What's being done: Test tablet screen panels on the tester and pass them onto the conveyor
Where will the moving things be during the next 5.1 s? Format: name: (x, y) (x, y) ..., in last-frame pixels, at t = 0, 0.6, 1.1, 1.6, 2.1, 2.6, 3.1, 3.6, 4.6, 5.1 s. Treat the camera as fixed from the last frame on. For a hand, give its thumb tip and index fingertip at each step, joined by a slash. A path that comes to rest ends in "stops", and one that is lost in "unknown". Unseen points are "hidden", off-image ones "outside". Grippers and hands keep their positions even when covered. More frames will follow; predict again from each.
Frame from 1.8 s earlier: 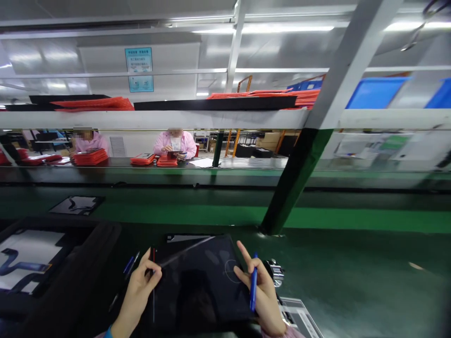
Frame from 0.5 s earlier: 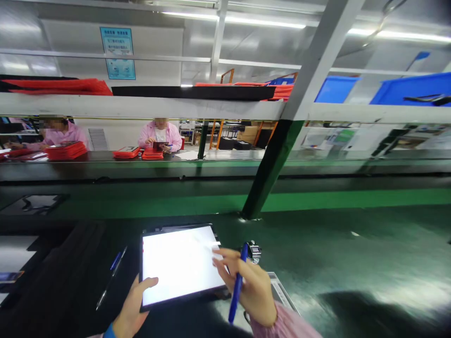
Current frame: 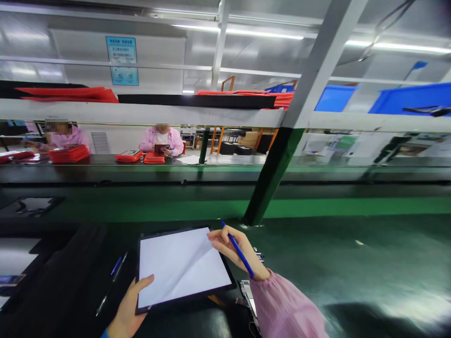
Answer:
tablet screen panel: (183, 267) (188, 269) (190, 275) (187, 273) (189, 273) (183, 271) (184, 269) (182, 268) (181, 271) (191, 296)
blue stylus pen: (238, 251) (243, 270) (250, 272) (254, 268) (170, 301) (241, 278) (246, 280) (246, 281) (277, 308) (277, 315)
left hand: (155, 275)/(152, 266) (141, 263)/(159, 263) (145, 267)/(159, 266) (138, 268)/(162, 268) (141, 269)/(163, 266) (136, 267)/(158, 266) (139, 264)/(157, 263) (136, 264)/(149, 262) (145, 271)/(146, 268) (152, 304)/(153, 285)
right hand: (212, 243)/(228, 246) (222, 251)/(237, 261) (231, 252)/(245, 260) (238, 249)/(243, 258) (171, 298)/(160, 309) (227, 261)/(236, 269) (226, 269)/(236, 270) (228, 274)/(236, 272) (262, 289)/(259, 286) (252, 308)/(265, 311)

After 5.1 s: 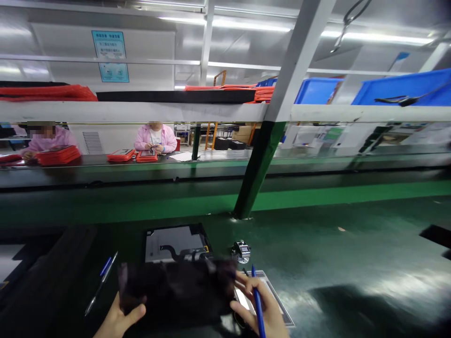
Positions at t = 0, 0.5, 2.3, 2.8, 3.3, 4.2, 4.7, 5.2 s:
tablet screen panel: (178, 291) (175, 322) hidden (169, 209) (119, 207) stops
tablet screen panel: (176, 243) (176, 243) (176, 243) (176, 243) (176, 243) (176, 313) (175, 307) (172, 303)
blue stylus pen: (258, 302) (246, 311) (235, 266) (243, 263) (241, 264) (236, 267) (231, 271) (230, 272)
orange tester flex cable: (215, 295) (210, 295) (213, 268) (221, 262) (220, 265) (217, 271) (213, 276) (211, 276)
left hand: (141, 302)/(142, 283) outside/(156, 335) unknown
right hand: (235, 297)/(248, 299) (228, 312)/(238, 332) (217, 264)/(231, 271) (224, 256)/(235, 264) unknown

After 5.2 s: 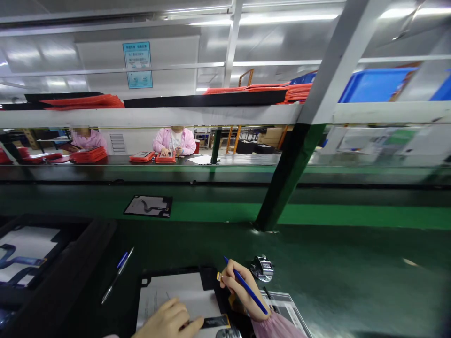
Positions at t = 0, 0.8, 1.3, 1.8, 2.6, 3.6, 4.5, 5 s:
blue stylus pen: (246, 286) (245, 295) (240, 302) (239, 304) (235, 304) (234, 311) (239, 298) (288, 324)
orange tester flex cable: (225, 286) (218, 290) (215, 299) (214, 299) (211, 299) (210, 303) (211, 290) (234, 306)
left hand: (183, 329)/(202, 320) (206, 281)/(203, 297) (211, 296)/(203, 308) (211, 299)/(202, 310) (210, 297)/(202, 309) (209, 302)/(207, 316) (201, 302)/(204, 292) unknown
right hand: (220, 275)/(234, 281) (218, 276)/(212, 267) (212, 291)/(225, 298) (211, 295)/(226, 299) (208, 291)/(223, 298) (207, 301)/(223, 305) (216, 284)/(230, 291) (273, 301)/(265, 291)

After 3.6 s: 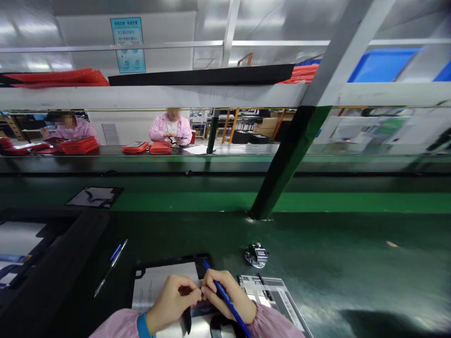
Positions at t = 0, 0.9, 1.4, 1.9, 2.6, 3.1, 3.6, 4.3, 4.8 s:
tablet screen panel: (178, 298) (180, 299) (178, 290) (177, 281) (168, 261) (171, 261) (173, 268) (192, 253) (180, 261)
blue stylus pen: (228, 300) (233, 287) (279, 307) (274, 297) (223, 271) (220, 276) (226, 278) (252, 276) (247, 284)
orange tester flex cable: (204, 292) (205, 278) (229, 293) stops
left hand: (204, 292)/(202, 305) (195, 292)/(198, 282) unknown
right hand: (201, 291)/(217, 294) (210, 275)/(224, 280) (265, 286)/(258, 277) (264, 278)/(263, 286) (207, 255)/(220, 262) (203, 273)/(216, 271) (209, 268)/(223, 269) (229, 253)/(249, 266) (223, 259)/(241, 270)

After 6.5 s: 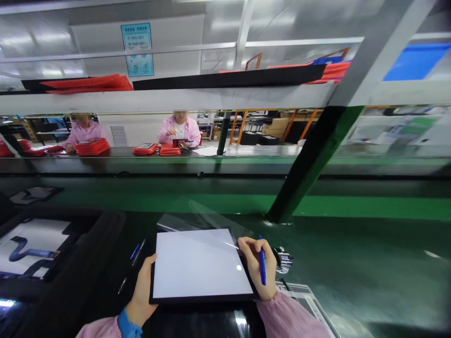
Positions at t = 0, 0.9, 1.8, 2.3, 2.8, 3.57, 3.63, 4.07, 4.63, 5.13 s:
tablet screen panel: (200, 264) (204, 268) (194, 260) (191, 255) (190, 255) (186, 257) (185, 256) (184, 256) (193, 278) (199, 310)
blue stylus pen: (262, 262) (278, 272) (251, 277) (261, 266) (263, 266) (313, 299) (307, 303) (295, 303) (296, 310) (278, 329)
left hand: (161, 255)/(171, 254) (155, 254)/(169, 251) (153, 254)/(168, 250) (149, 250)/(160, 245) (145, 249)/(165, 246) (158, 256)/(156, 248) (158, 256)/(154, 247) (158, 255)/(155, 248) (161, 286)/(161, 276) (153, 314)/(170, 304)
right hand: (240, 239)/(257, 251) (254, 250)/(269, 256) (236, 256)/(241, 265) (235, 255)/(252, 256) (238, 258)/(255, 256) (288, 279)/(303, 289) (290, 284)/(300, 293) (284, 287)/(282, 286) (252, 289)/(272, 291) (254, 309)/(263, 328)

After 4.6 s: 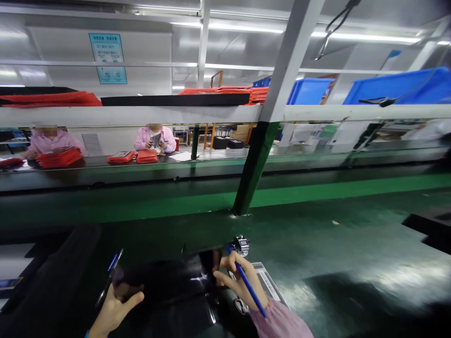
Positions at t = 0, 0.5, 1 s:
tablet screen panel: (169, 277) (176, 305) (180, 303)
blue stylus pen: (247, 283) (239, 303) (215, 273)
left hand: (139, 291)/(140, 282) (133, 321)/(148, 307) (159, 291)/(168, 273)
right hand: (216, 274)/(231, 273) (221, 292)/(228, 307) (193, 264)/(207, 264)

